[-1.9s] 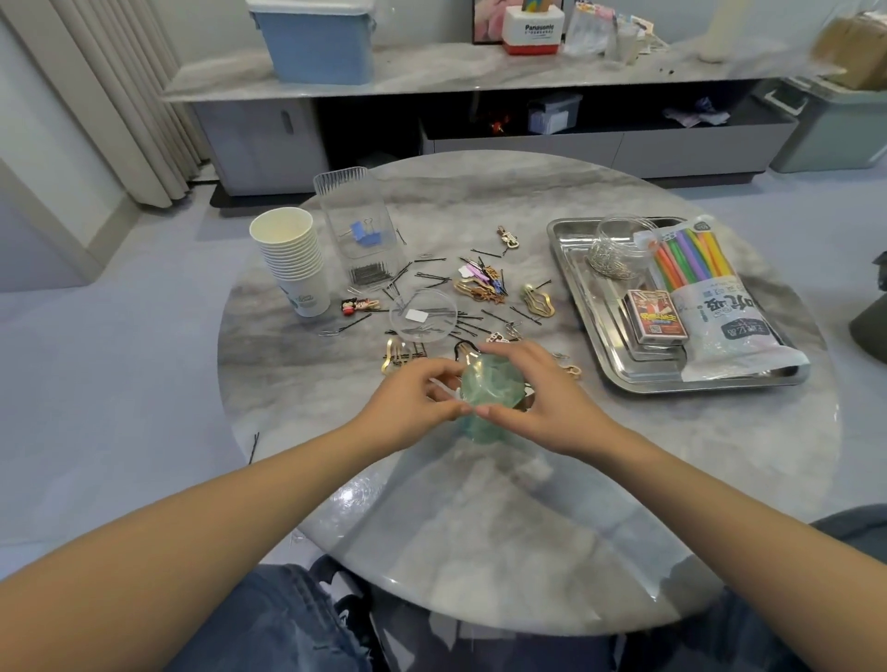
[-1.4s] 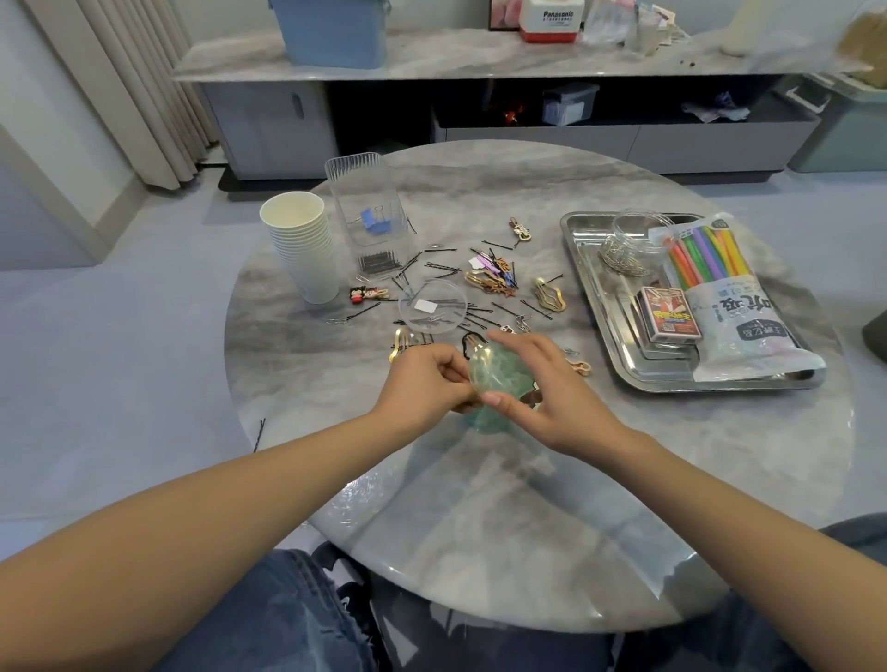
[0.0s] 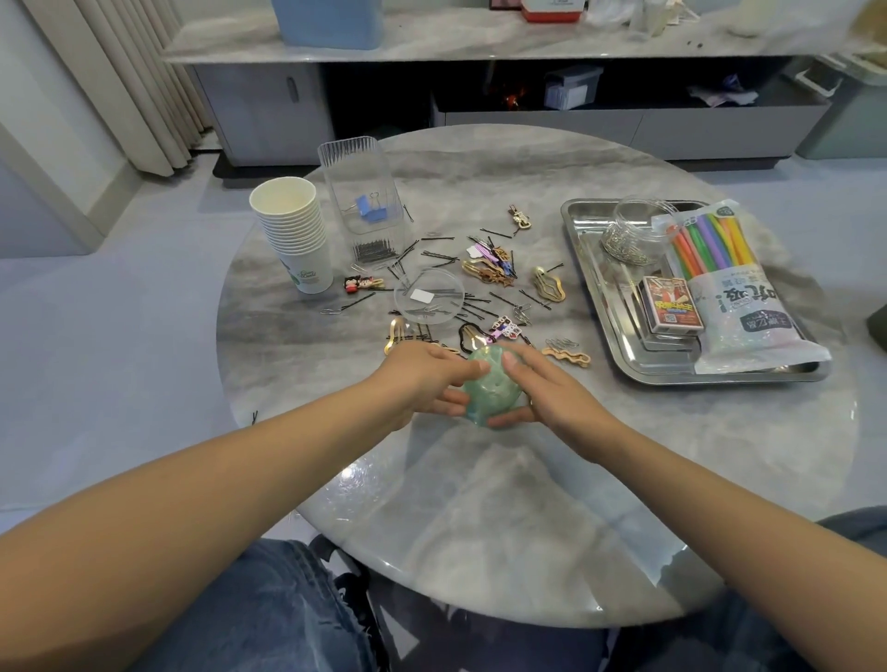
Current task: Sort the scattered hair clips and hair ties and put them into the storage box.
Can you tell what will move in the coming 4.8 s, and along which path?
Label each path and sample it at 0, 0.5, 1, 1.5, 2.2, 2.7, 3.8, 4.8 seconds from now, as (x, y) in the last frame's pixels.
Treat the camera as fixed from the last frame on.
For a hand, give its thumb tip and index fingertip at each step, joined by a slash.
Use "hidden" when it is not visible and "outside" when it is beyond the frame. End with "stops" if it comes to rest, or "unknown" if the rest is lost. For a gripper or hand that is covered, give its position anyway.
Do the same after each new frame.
green translucent plastic cup stack: (492, 385) (494, 386) (489, 389) (564, 289) (600, 220) stops
round clear tub of paper clips: (639, 234) (639, 234) (639, 234) (639, 234) (639, 234) (631, 244) (575, 379) (589, 402)
white hearts hair clip: hidden hidden hidden (531, 380) (531, 380) (531, 380) (514, 387) (583, 308)
left hand: (488, 367)/(472, 371) (488, 372)/(485, 374) (483, 366)/(476, 379) (558, 267)/(555, 285) (601, 188)/(597, 200) (601, 187)/(573, 187) (508, 380)/(525, 369) (551, 335)/(557, 329)
right hand: (493, 361)/(483, 352) (494, 363)/(484, 366) (502, 360)/(486, 371) (580, 262)/(567, 272) (615, 198)/(620, 207) (643, 229)/(641, 232) (580, 406)/(582, 410) (590, 308)/(581, 312)

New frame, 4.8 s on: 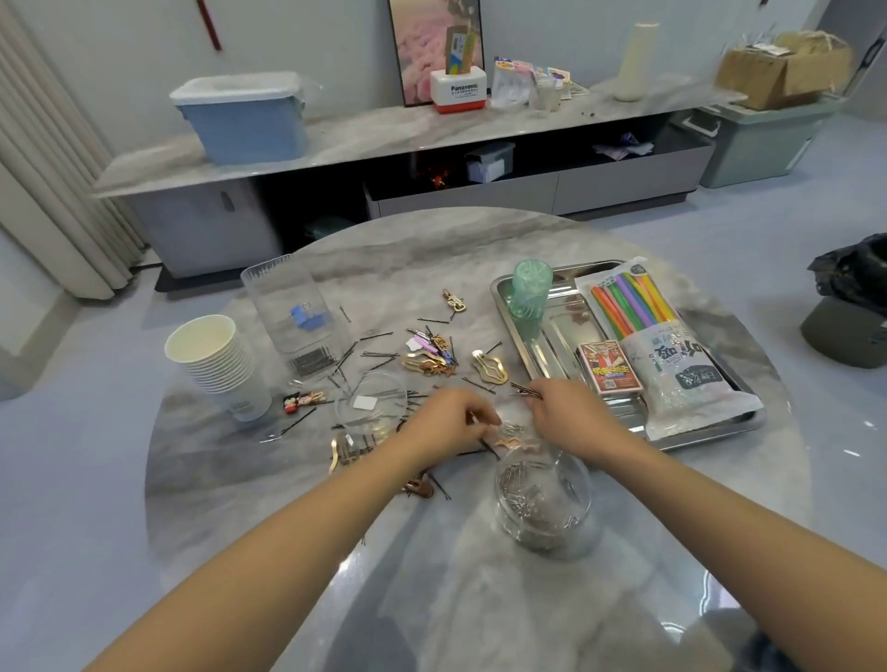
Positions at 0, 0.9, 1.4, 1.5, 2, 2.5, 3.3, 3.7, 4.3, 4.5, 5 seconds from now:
white hearts hair clip: (524, 391) (553, 372) hidden hidden hidden hidden hidden hidden hidden hidden hidden
green and gold outline hair clip: (489, 367) (494, 373) (509, 349) (492, 351) (453, 349) (466, 326) (470, 344) (470, 338) (471, 329) (474, 313) (498, 303)
bunch of colourful hair clips: (428, 355) (428, 355) (428, 355) (428, 353) (428, 344) (444, 347) (430, 330) (434, 328) (458, 337) (466, 340) (491, 335)
left hand: (495, 428)/(501, 420) (498, 374)/(491, 354) (499, 350)/(508, 359) (461, 344)/(465, 345) (433, 353)/(424, 352) (439, 324)/(444, 338) (421, 335)/(422, 333) (418, 317)/(421, 316) (449, 332)/(449, 335) (459, 327)/(456, 328) (460, 308)/(458, 302)
right hand: (528, 394)/(522, 397) (535, 369)/(540, 382) (505, 351)/(507, 361) (490, 346)/(503, 357) (449, 343)/(451, 349) (462, 314)/(462, 319) (470, 337)/(460, 349) (447, 323)/(435, 352) (457, 300)/(448, 319) (445, 312)/(446, 321) (467, 303)/(476, 310)

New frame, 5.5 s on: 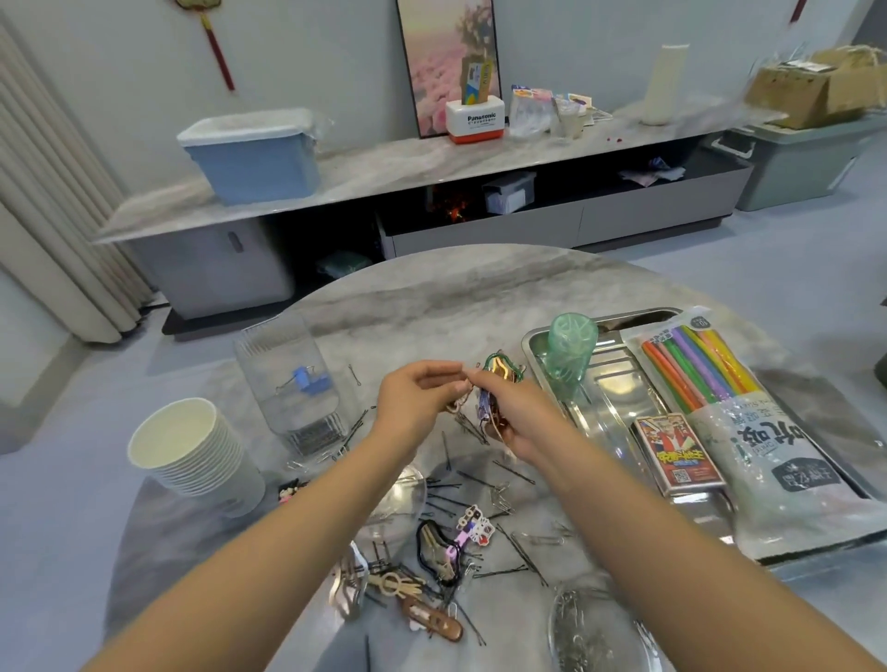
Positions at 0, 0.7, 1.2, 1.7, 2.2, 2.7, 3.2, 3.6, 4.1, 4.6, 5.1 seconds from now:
clear ribbed storage box: (291, 388) (301, 389) (305, 530) outside outside outside outside stops
green and gold outline hair clip: (500, 370) (462, 404) (462, 511) outside outside outside outside outside outside outside outside
bunch of colourful hair clips: (492, 406) (469, 446) (491, 542) outside outside (556, 644) outside outside outside outside outside
small gold rabbit hair clip: (462, 398) (425, 437) (425, 549) outside outside outside hidden hidden hidden hidden hidden
left hand: (468, 386)/(464, 368) (304, 427)/(323, 422) (312, 627)/(344, 611) outside outside outside outside outside outside outside outside
right hand: (464, 371)/(464, 384) (421, 411)/(441, 425) (410, 521)/(433, 517) outside (457, 664)/(503, 669) outside/(523, 628) outside outside/(470, 644) outside/(474, 643) outside (532, 667)/outside

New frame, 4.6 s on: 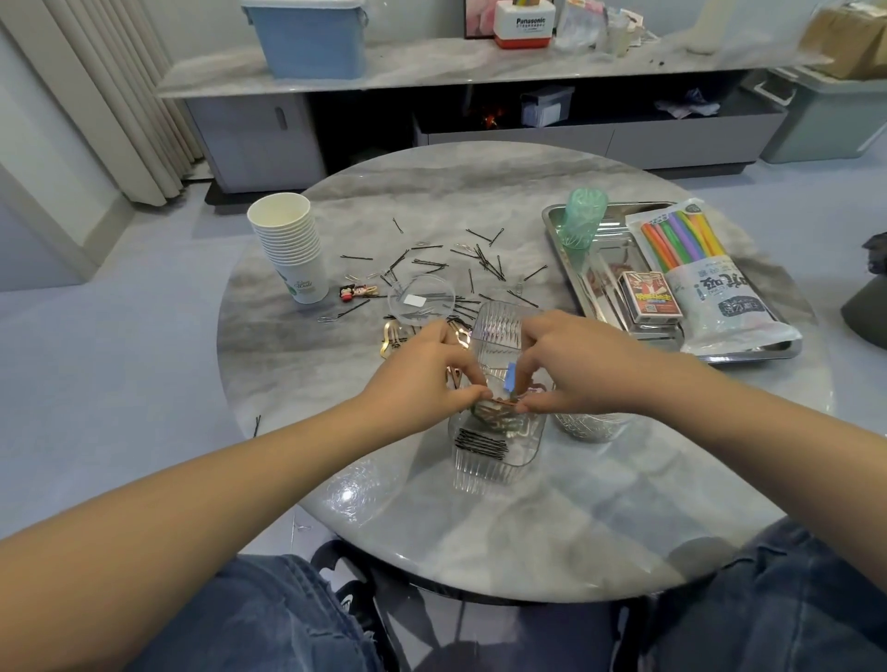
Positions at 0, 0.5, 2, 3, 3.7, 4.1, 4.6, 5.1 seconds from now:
green and gold outline hair clip: (496, 412) (544, 405) stops
bunch of colourful hair clips: (504, 412) (561, 394) stops
brown oblong hair clip: hidden hidden (450, 400) hidden (511, 293) (523, 285) (490, 295) (485, 305)
black cloud-outline hair clip: (461, 336) (461, 336) (461, 336) (476, 353) (511, 288) (514, 288) (484, 296) (478, 307)
pink and white cartoon hair clip: (484, 329) (484, 329) (484, 329) (484, 329) (484, 329) (478, 342) (416, 307) hidden
left hand: (491, 391)/(485, 385) (476, 384)/(479, 389) (446, 391)/(456, 388) (462, 355)/(487, 331) (492, 270)/(499, 267) (469, 343)/(480, 330) (413, 320)/(412, 323) (388, 328)/(388, 332)
right hand: (504, 404)/(510, 392) (529, 352)/(509, 357) (556, 344)/(542, 331) (541, 359)/(530, 347) (500, 284)/(513, 298) (502, 285)/(523, 300) (470, 295)/(488, 307) (466, 309)/(486, 321)

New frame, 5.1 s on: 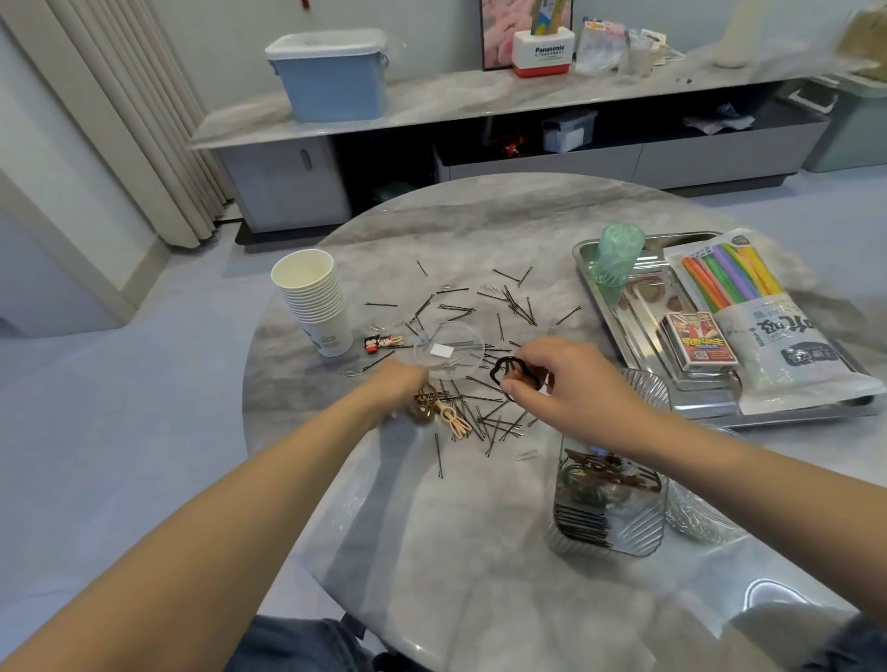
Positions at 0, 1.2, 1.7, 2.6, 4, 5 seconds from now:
brown oblong hair clip: (521, 374) (508, 397) (491, 380) (497, 376) hidden hidden
black cloud-outline hair clip: (514, 376) (502, 396) (487, 380) (492, 376) (669, 412) (603, 440)
shiny gold hair clip: (423, 403) (442, 414) hidden hidden (608, 463) (607, 472)
beige knot hair clip: (453, 420) (455, 433) (405, 347) (400, 346) (645, 481) (666, 474)
red cartoon figure hair clip: (384, 342) (384, 342) (378, 336) hidden (613, 468) hidden
left hand: (416, 385)/(416, 391) (445, 423)/(452, 407) (399, 359)/(408, 358) (376, 345)/(378, 329) (589, 459)/(606, 426) (571, 415)/(590, 358)
right hand: (500, 378)/(523, 390) (486, 401)/(510, 407) (474, 381)/(497, 392) (474, 380)/(494, 388) (650, 403)/(685, 423) (600, 426)/(608, 412)

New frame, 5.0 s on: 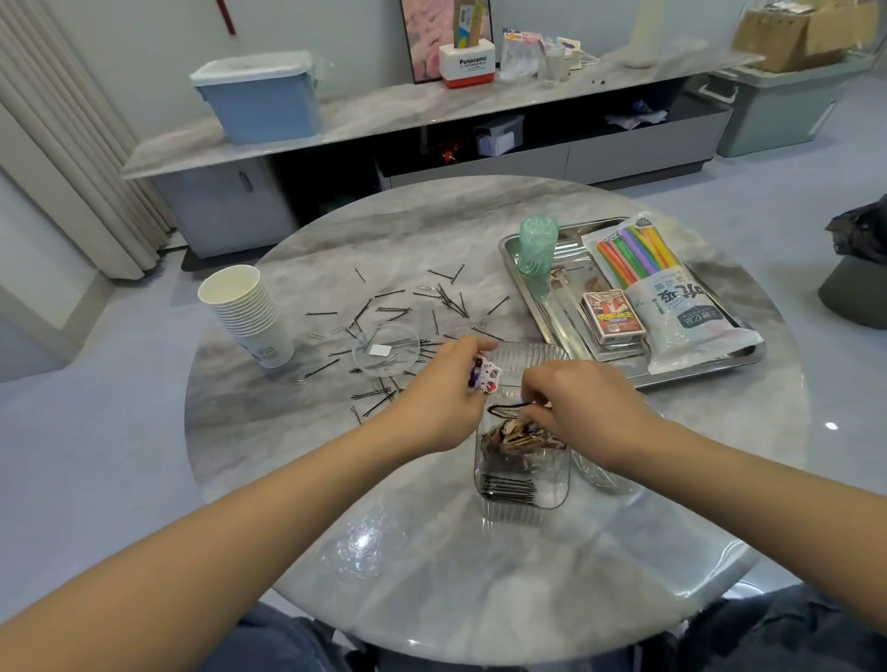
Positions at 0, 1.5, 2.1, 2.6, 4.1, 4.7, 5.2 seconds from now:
pink and white cartoon hair clip: (485, 376) (514, 422) (525, 414) stops
small bunch of black bobby pins: hidden hidden (406, 384) (438, 384) (396, 386) (354, 403) (344, 415)
left hand: (483, 390)/(496, 337) (505, 402)/(500, 399) (499, 366)/(506, 354) (445, 389)/(451, 373) (417, 376)/(416, 371) (363, 394)/(382, 382) (358, 399)/(368, 393)
right hand: (509, 397)/(517, 384) (525, 420)/(521, 407) (569, 381)/(543, 385) (541, 363)/(536, 351) (414, 357)/(409, 365) (427, 409)/(423, 418) (419, 419)/(418, 427)

